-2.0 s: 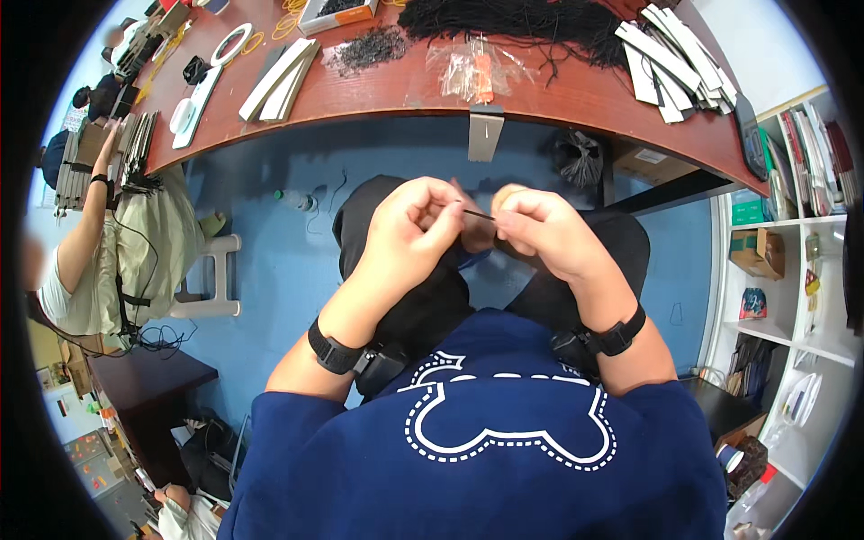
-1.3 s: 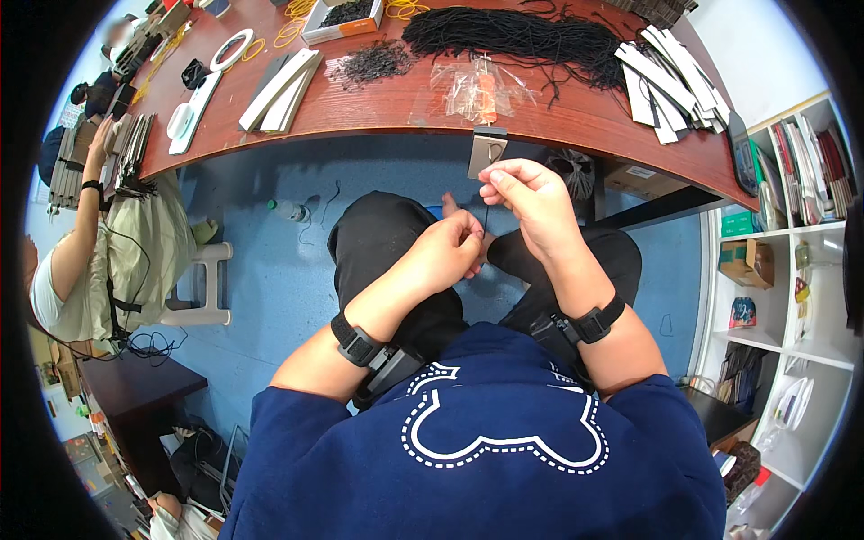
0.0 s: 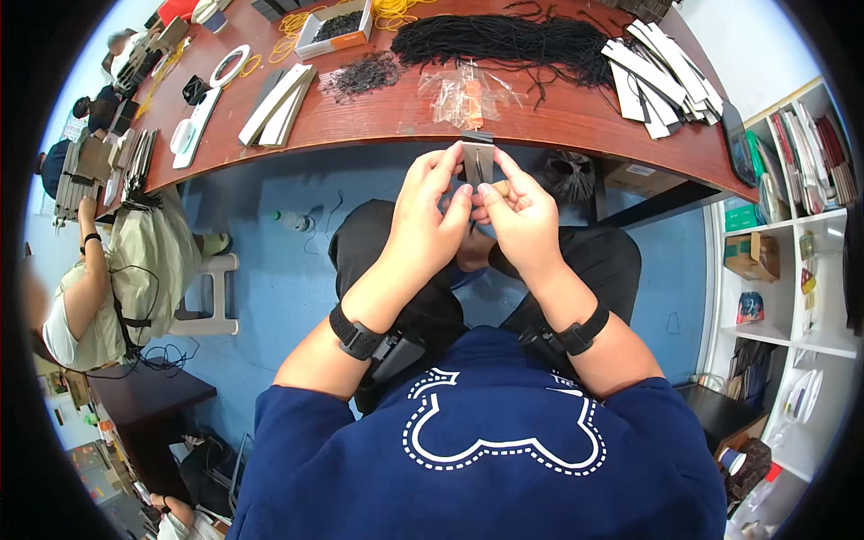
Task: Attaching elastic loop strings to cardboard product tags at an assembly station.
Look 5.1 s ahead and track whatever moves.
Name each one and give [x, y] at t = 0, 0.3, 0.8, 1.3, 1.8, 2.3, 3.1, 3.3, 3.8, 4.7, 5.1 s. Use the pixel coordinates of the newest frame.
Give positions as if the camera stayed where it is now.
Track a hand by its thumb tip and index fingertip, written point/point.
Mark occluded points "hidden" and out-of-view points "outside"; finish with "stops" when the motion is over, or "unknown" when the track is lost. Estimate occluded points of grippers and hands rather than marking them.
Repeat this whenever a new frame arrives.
white cardboard tag: [478, 162] [474, 164] [477, 172] [475, 185] [487, 201] [500, 252] [507, 262] [540, 183] [636, 58] hidden hidden
black elastic string: [479, 170] [477, 173] [479, 162] [476, 160] [475, 160] [503, 223] [462, 214] [448, 172] hidden hidden hidden
small black tag: hidden hidden [479, 149] [473, 176] [489, 182] hidden hidden hidden hidden hidden hidden
left hand: [464, 192]/[461, 143] [461, 188]/[460, 142] [458, 179]/[456, 155] [466, 202]/[477, 190] [474, 173]/[476, 176] [487, 236]/[505, 221] [439, 190]/[442, 202] [422, 163]/[430, 171] [276, 114]/[255, 99] [267, 111]/[249, 119] [266, 112]/[251, 113]
right hand: [482, 189]/[489, 152] [481, 190]/[486, 154] [481, 192]/[487, 159] [492, 189]/[487, 206] [497, 189]/[506, 205] [497, 226]/[499, 222] [491, 270]/[506, 257] [526, 187]/[546, 169] [623, 61]/[643, 38] [620, 120]/[626, 84] [620, 158]/[624, 127]

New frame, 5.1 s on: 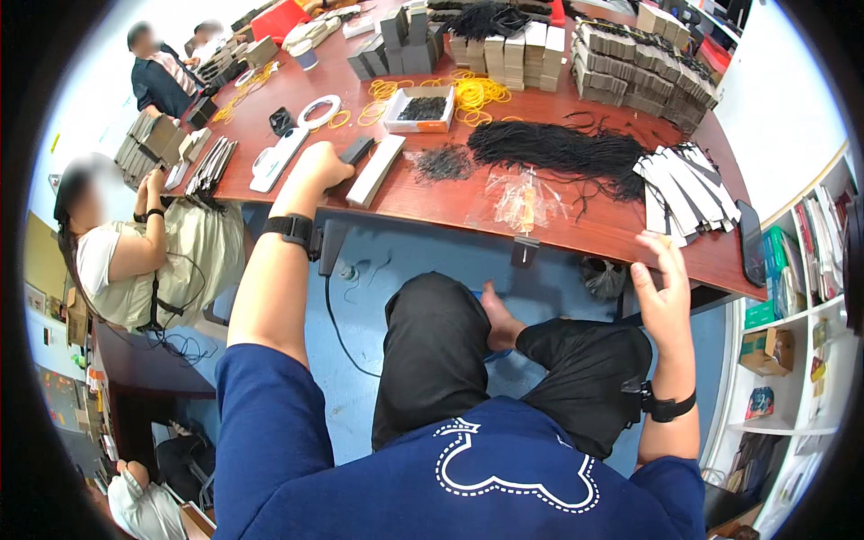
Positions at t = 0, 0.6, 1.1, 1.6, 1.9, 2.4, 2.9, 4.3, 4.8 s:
stack of black tags: [354, 154] [403, 134] [429, 175] [439, 175] [491, 289] [517, 281] [517, 265] [525, 252] [525, 252]
left hand: [346, 175]/[332, 171] [417, 163]/[410, 145] [448, 195]/[429, 166] [457, 199]/[446, 175] [492, 304]/[501, 272] [504, 277]/[506, 263] [510, 264]/[503, 254] [371, 168]/[358, 154] [488, 279]/[494, 277]
right hand: [633, 270]/[640, 243] [568, 276]/[566, 261] [454, 194]/[455, 167] [444, 194]/[454, 180] [499, 302]/[504, 285] [522, 288]/[523, 277] [553, 322]/[549, 326] [628, 280]/[554, 254] [536, 289]/[530, 280]

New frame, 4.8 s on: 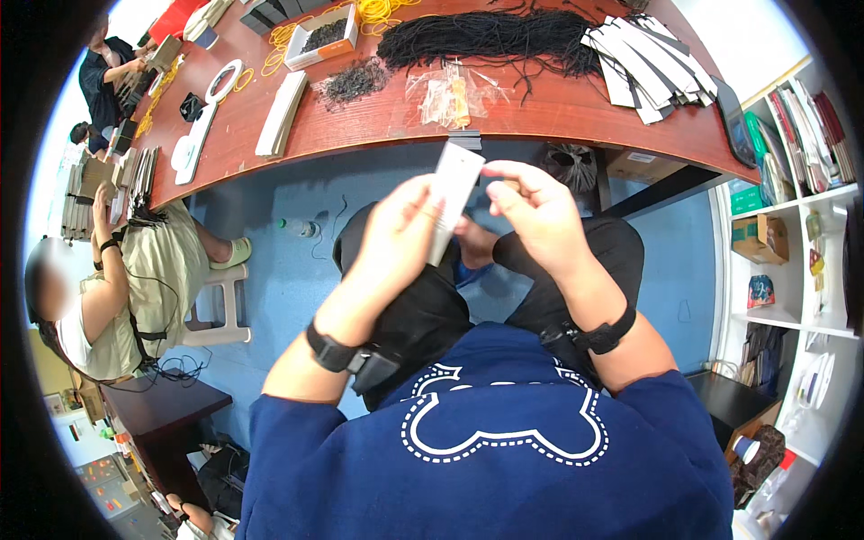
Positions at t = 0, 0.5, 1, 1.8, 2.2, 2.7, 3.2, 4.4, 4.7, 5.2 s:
white cardboard tag: [452, 196] [471, 178] [468, 166] stops
black elastic string: hidden hidden hidden [580, 112] [538, 147] [573, 193] [545, 191] [506, 237] [491, 224] [492, 221]
left hand: [433, 185]/[443, 181] [464, 171]/[471, 176] [453, 185]/[459, 176] [541, 56]/[554, 69] [426, 61]/[433, 58] [459, 237]/[476, 240] [419, 211]/[424, 210] [493, 233]/[489, 229] [481, 222]/[483, 219] [490, 229]/[484, 213]
right hand: [495, 185]/[486, 176] [482, 161]/[484, 166] [530, 101]/[532, 93] [636, 166]/[630, 165] [640, 208]/[637, 208] [689, 143]/[682, 131] [682, 155]/[679, 148] [507, 227]/[499, 221] [500, 232]/[500, 224] [500, 227]/[499, 228]

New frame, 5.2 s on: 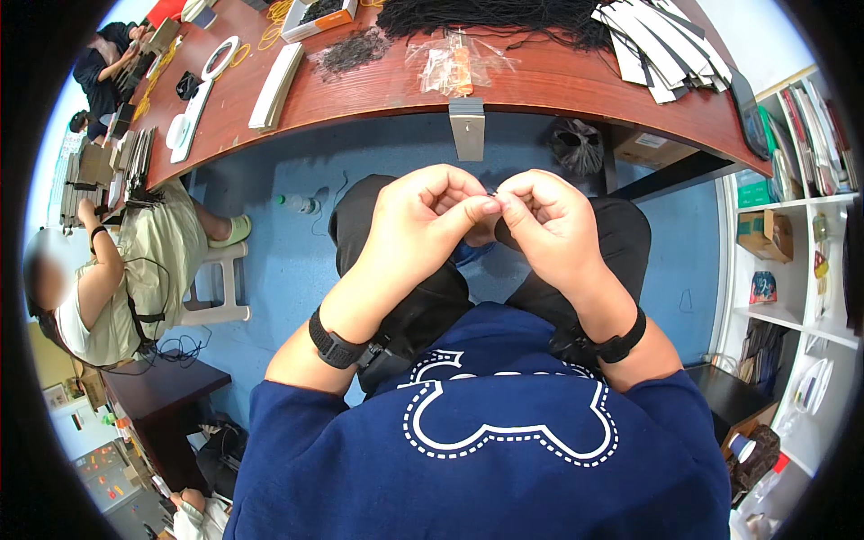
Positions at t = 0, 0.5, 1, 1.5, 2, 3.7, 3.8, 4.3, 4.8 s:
black elastic string: [493, 196] [489, 195] [490, 197] [497, 198] [501, 173] [490, 177] [489, 177] [489, 192] [487, 202]
left hand: [489, 204]/[484, 187] [480, 192]/[482, 195] [477, 198]/[480, 191] [329, 77]/[327, 70] [371, 91]/[373, 89] [474, 183]/[464, 184] [475, 183]/[467, 180] [476, 183]/[481, 183] [476, 174]/[485, 163]
right hand: [500, 202]/[500, 203] [499, 205]/[498, 204] [494, 204]/[493, 205] [504, 202]/[509, 200] [502, 179]/[507, 179] [496, 182]/[504, 187] [497, 183]/[503, 187] [491, 191]/[496, 195] [493, 179]/[488, 181]

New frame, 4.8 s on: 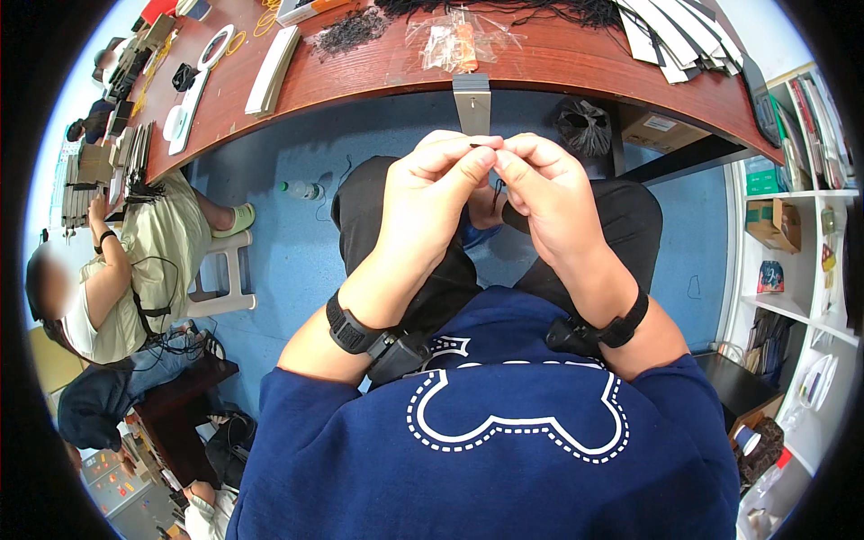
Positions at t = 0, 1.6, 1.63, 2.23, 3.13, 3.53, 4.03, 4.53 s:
black elastic string: [495, 182] [483, 178] [482, 178] [482, 168] [507, 178] [496, 171] [486, 187] [482, 190]
left hand: [483, 153]/[493, 142] [471, 185]/[468, 186] [475, 185]/[471, 185] [477, 175]/[480, 174] [483, 189]/[480, 180] [472, 173]/[479, 167] [475, 180]/[474, 182] [473, 172]/[472, 177]
right hand: [501, 158]/[496, 160] [489, 177]/[492, 176] [491, 177]/[495, 174] [497, 181]/[493, 169] [492, 188]/[494, 180] [493, 179]/[494, 171] [493, 184]/[489, 186] [487, 190]/[485, 187]

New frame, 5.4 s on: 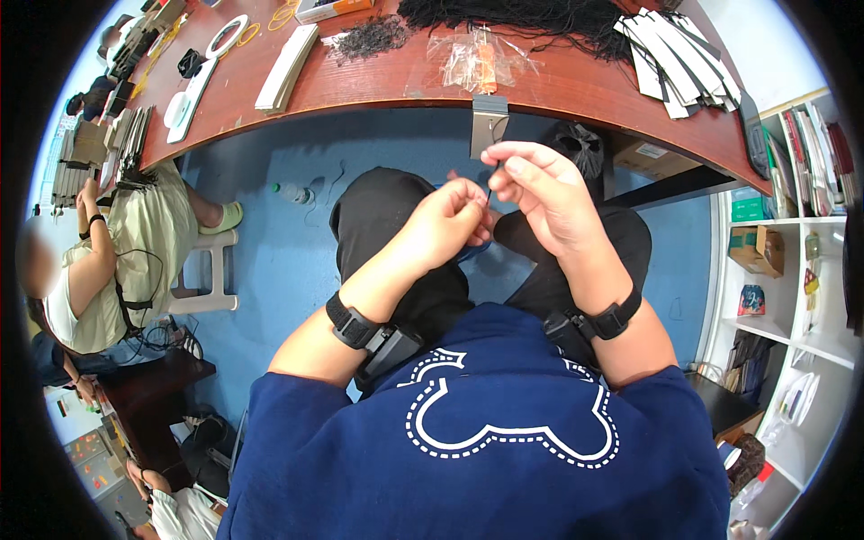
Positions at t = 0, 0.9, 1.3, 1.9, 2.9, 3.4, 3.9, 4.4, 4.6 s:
white cardboard tag: [486, 135] [486, 135] [487, 139] [492, 173] [509, 231] [498, 236] [516, 240] [673, 40] [662, 45]
black elastic string: [489, 189] [498, 141] [492, 148] [494, 140] [510, 203] [501, 228] [483, 205] hidden hidden
left hand: [482, 198]/[486, 204] [469, 168]/[472, 132] [471, 161]/[474, 119] [481, 161]/[485, 151] [501, 204]/[513, 207] [491, 230]/[494, 221] [459, 174]/[460, 181] [330, 60]/[321, 40] [290, 70]/[269, 60]
right hand: [516, 160]/[498, 155] [502, 152]/[510, 125] [499, 155]/[504, 127] [505, 154]/[505, 172] [502, 204]/[506, 214] [492, 230]/[493, 212] [497, 248]/[508, 249] [660, 37]/[673, 12] [645, 59]/[655, 19]

